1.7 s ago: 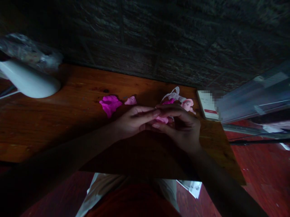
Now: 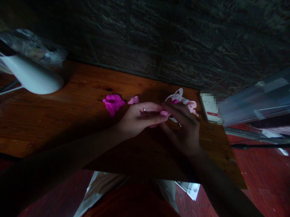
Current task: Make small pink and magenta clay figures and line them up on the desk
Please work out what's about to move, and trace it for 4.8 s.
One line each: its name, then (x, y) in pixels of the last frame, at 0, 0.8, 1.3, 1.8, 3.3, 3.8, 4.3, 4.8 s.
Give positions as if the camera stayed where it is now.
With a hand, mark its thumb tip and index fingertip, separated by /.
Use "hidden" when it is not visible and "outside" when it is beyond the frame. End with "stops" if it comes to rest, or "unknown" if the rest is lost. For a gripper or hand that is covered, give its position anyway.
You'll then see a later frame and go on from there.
small pink clay piece: (165, 114) (166, 121) (163, 123) (172, 118) (165, 122) (169, 118) (174, 115) (174, 114)
left hand: (171, 120)/(166, 116) (170, 119)/(173, 111) (172, 120)/(169, 114) (153, 90)/(153, 105) (158, 94)/(155, 111) (156, 93)/(154, 109) (156, 95)/(154, 109) (160, 98)/(156, 114)
right hand: (160, 120)/(158, 105) (158, 121)/(162, 119) (156, 126)/(155, 120) (161, 121)/(165, 116) (163, 122)/(158, 122) (161, 122)/(157, 119) (168, 116)/(168, 113) (168, 116)/(170, 111)

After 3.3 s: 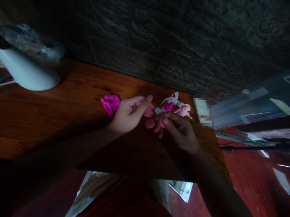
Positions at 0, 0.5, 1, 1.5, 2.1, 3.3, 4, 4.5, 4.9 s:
small pink clay piece: (163, 122) (166, 118) (171, 116) (172, 115) (166, 110) (163, 112) (160, 117) (162, 115) (160, 115)
left hand: (158, 95)/(154, 111) (156, 94)/(153, 109) (156, 95)/(153, 109) (159, 99)/(154, 114) (164, 123)/(166, 112) (162, 119)/(167, 109) (163, 124)/(169, 113) (164, 116)/(170, 115) (165, 116)/(170, 115)
right hand: (161, 121)/(156, 122) (159, 121)/(155, 118) (166, 116)/(166, 113) (165, 116)/(168, 112) (169, 110)/(165, 103) (164, 116)/(165, 105) (163, 118)/(162, 110) (166, 116)/(161, 113) (163, 117)/(158, 113)

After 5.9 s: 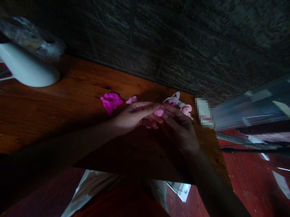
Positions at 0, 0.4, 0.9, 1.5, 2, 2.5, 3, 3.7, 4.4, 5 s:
small pink clay piece: (159, 112) (163, 114) (162, 114) (160, 112) (161, 113) (161, 112) (161, 112) (160, 112) (161, 112) (166, 112)
left hand: (164, 108)/(164, 110) (165, 113)/(166, 111) (166, 113)/(167, 110) (165, 110)/(162, 110) (165, 113)/(161, 112) (165, 110)/(163, 109) (164, 113)/(164, 111) (167, 118)/(163, 113) (163, 109)/(163, 111) (164, 110)/(165, 108)
right hand: (162, 114)/(162, 105) (161, 116)/(163, 105) (164, 113)/(164, 106) (160, 118)/(162, 109) (160, 118)/(161, 111) (160, 119)/(166, 107) (158, 119)/(166, 105) (157, 120)/(167, 105) (158, 120)/(168, 104) (159, 118)/(165, 108)

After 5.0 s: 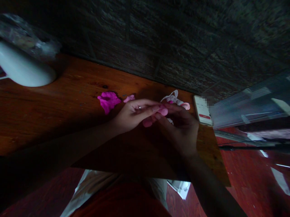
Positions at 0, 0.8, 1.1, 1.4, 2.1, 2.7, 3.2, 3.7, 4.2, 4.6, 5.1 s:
small pink clay piece: (163, 112) (162, 112) (164, 113) (161, 114) (161, 119) (162, 117) (161, 113) (163, 114) (159, 116) stops
left hand: (161, 109)/(163, 107) (165, 118)/(166, 110) (162, 118)/(165, 110) (161, 123)/(164, 113) (163, 128)/(159, 120) (162, 122)/(162, 118) (163, 113)/(166, 110) (164, 111)/(164, 114) (168, 122)/(166, 118) (167, 120)/(166, 118) (166, 118)/(168, 119)
right hand: (156, 117)/(162, 107) (160, 118)/(160, 110) (161, 121)/(165, 108) (161, 120)/(161, 111) (160, 125)/(161, 115) (160, 122)/(161, 113) (158, 117)/(158, 108) (161, 118)/(161, 108) (155, 124)/(155, 113) stops

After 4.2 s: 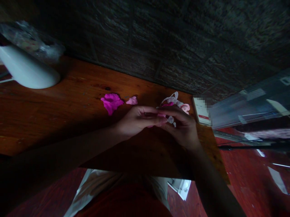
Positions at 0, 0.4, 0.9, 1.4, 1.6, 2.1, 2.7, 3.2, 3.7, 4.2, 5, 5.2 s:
small pink clay piece: (162, 116) (164, 119) (163, 118) (167, 120) (168, 121) (168, 119) (168, 119) (168, 114) stops
left hand: (170, 121)/(169, 119) (170, 119)/(169, 118) (169, 118)/(170, 119) (167, 120)/(173, 120) (167, 122)/(171, 121) (165, 116)/(169, 119) (166, 117)/(168, 119) (167, 115)/(167, 110) (166, 114)/(165, 105) (166, 114)/(167, 107) (166, 113)/(166, 111) (165, 112)/(167, 109)
right hand: (157, 124)/(157, 113) (155, 126)/(159, 114) (156, 125)/(158, 113) (155, 128)/(161, 115) (157, 130)/(161, 115) (157, 128)/(159, 114) (158, 126)/(159, 113) (161, 119)/(162, 108) (160, 119)/(158, 109) (161, 120)/(167, 105) (162, 119)/(170, 112) (160, 121)/(175, 102)

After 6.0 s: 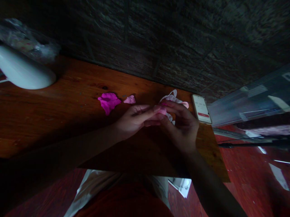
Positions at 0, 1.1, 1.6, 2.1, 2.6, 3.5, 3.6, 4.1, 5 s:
left hand: (163, 108)/(165, 112) (164, 123)/(165, 115) (162, 118)/(165, 108) (162, 119)/(165, 112) (164, 119)/(164, 112) (161, 112)/(161, 108) (163, 115)/(163, 107) (162, 116)/(161, 107) (162, 109)/(164, 107)
right hand: (159, 116)/(163, 104) (163, 119)/(160, 111) (165, 115)/(163, 109) (160, 117)/(160, 112) (161, 112)/(160, 112) (159, 113)/(158, 109) (162, 110)/(159, 110) (160, 114)/(159, 108) (159, 119)/(162, 108)

